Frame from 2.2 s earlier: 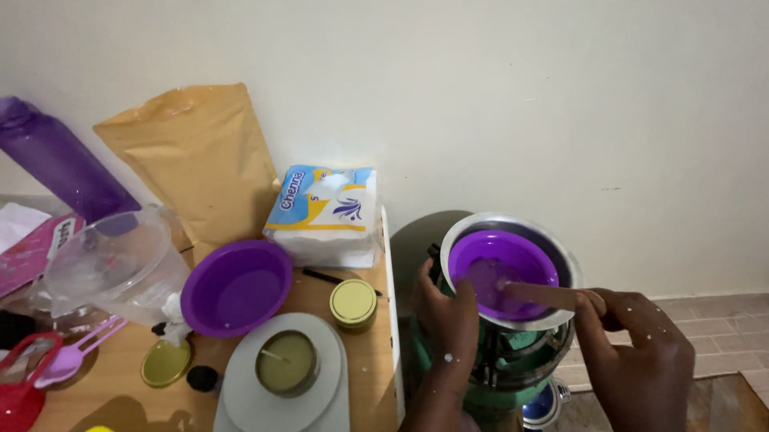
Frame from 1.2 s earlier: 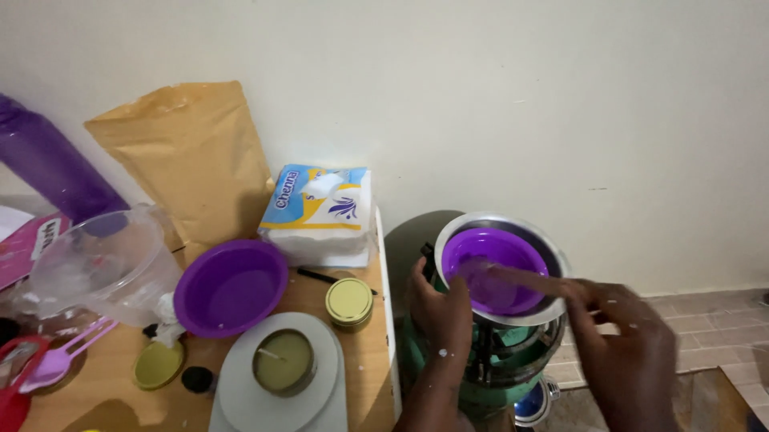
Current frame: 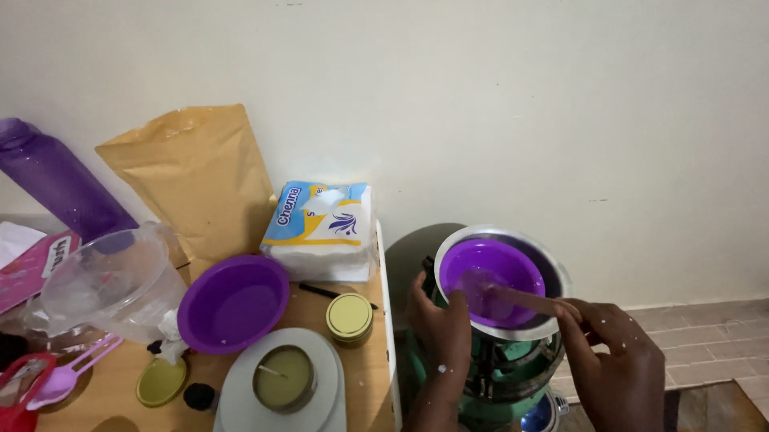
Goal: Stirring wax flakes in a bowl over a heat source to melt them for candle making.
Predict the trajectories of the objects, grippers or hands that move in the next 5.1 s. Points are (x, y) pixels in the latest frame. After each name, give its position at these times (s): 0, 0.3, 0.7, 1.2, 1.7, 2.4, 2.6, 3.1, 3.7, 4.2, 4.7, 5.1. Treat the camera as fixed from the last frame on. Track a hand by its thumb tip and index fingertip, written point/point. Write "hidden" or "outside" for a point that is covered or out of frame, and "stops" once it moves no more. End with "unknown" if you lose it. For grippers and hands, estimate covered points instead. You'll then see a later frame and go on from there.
flat wooden stirring stick: (529, 301) (536, 309) (523, 304) (537, 309) (524, 301) (517, 313) (525, 297) (509, 300) (534, 336) (532, 343) (538, 336) (541, 340)
right hand: (560, 312)/(556, 306) (568, 318)/(565, 313) (550, 316)/(546, 304) (569, 318)/(564, 318) (552, 324)/(554, 312) (550, 330)/(549, 320) (552, 322)/(557, 307) (535, 322)/(534, 309) (578, 372)/(575, 365) (563, 402)/(568, 398) (573, 410)/(571, 394) (575, 409)/(572, 396)

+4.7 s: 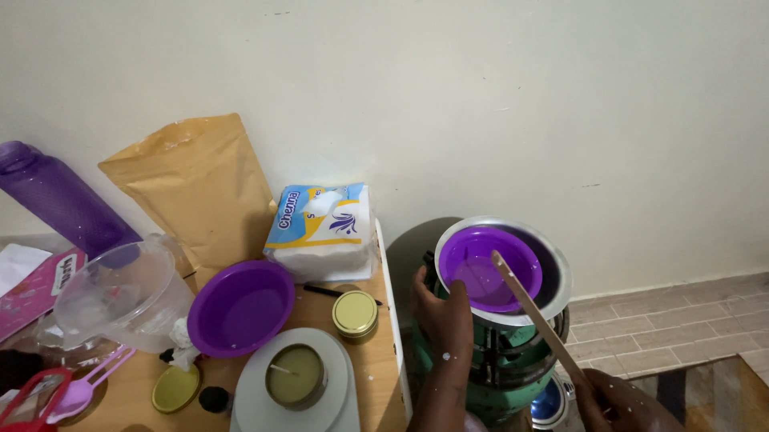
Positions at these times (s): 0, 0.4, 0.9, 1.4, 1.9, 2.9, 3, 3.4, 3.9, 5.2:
flat wooden stirring stick: (538, 319) (541, 323) (539, 322) (530, 343) (527, 347) (548, 344) (557, 338) (567, 319) (547, 331) (578, 344)
right hand: (576, 388)/(573, 373) (578, 388)/(574, 376) (591, 389)/(588, 358) (571, 411)/(551, 377) (569, 411)/(545, 378) (595, 384)/(590, 368) (615, 407)/(611, 359) (624, 352)/(609, 338) (571, 354)/(574, 344) (629, 366)/(621, 354)

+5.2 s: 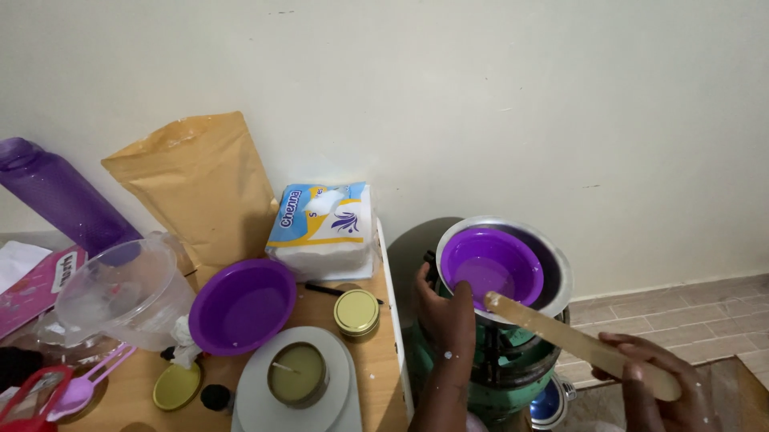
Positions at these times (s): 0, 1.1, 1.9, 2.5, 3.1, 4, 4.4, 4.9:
flat wooden stirring stick: (580, 344) (562, 291) (531, 293) (528, 298) (542, 293) (500, 288) (529, 302) (497, 282)
right hand: (632, 367)/(623, 354) (593, 306)/(579, 293) (560, 309)/(550, 290) (556, 312)/(549, 297) (566, 313)/(558, 298) (531, 307)/(521, 289) (557, 316)/(546, 302) (525, 309)/(512, 290)

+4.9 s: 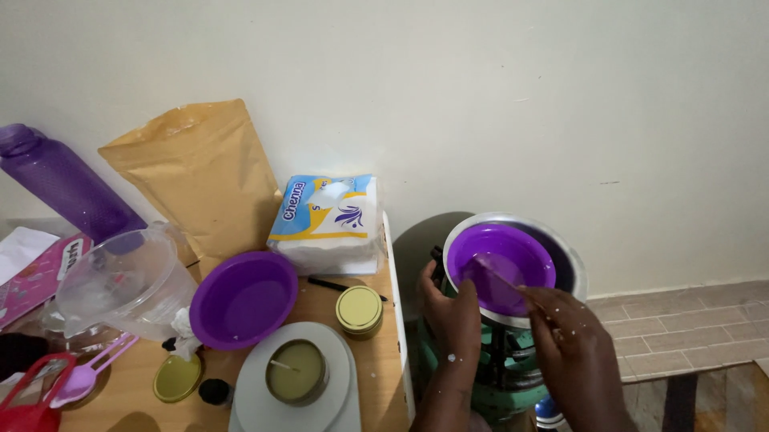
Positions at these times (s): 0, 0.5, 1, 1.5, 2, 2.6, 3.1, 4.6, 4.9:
flat wooden stirring stick: (506, 282) (528, 306) (522, 276) (532, 304) (520, 274) (577, 277) (554, 250) (606, 291) (584, 277)
right hand: (535, 312)/(522, 292) (562, 321)/(551, 308) (552, 311)/(543, 287) (563, 316)/(559, 307) (551, 297)/(541, 281) (609, 274)/(607, 265) (584, 219)/(578, 230) (665, 325)/(655, 303) (631, 300)/(617, 281)

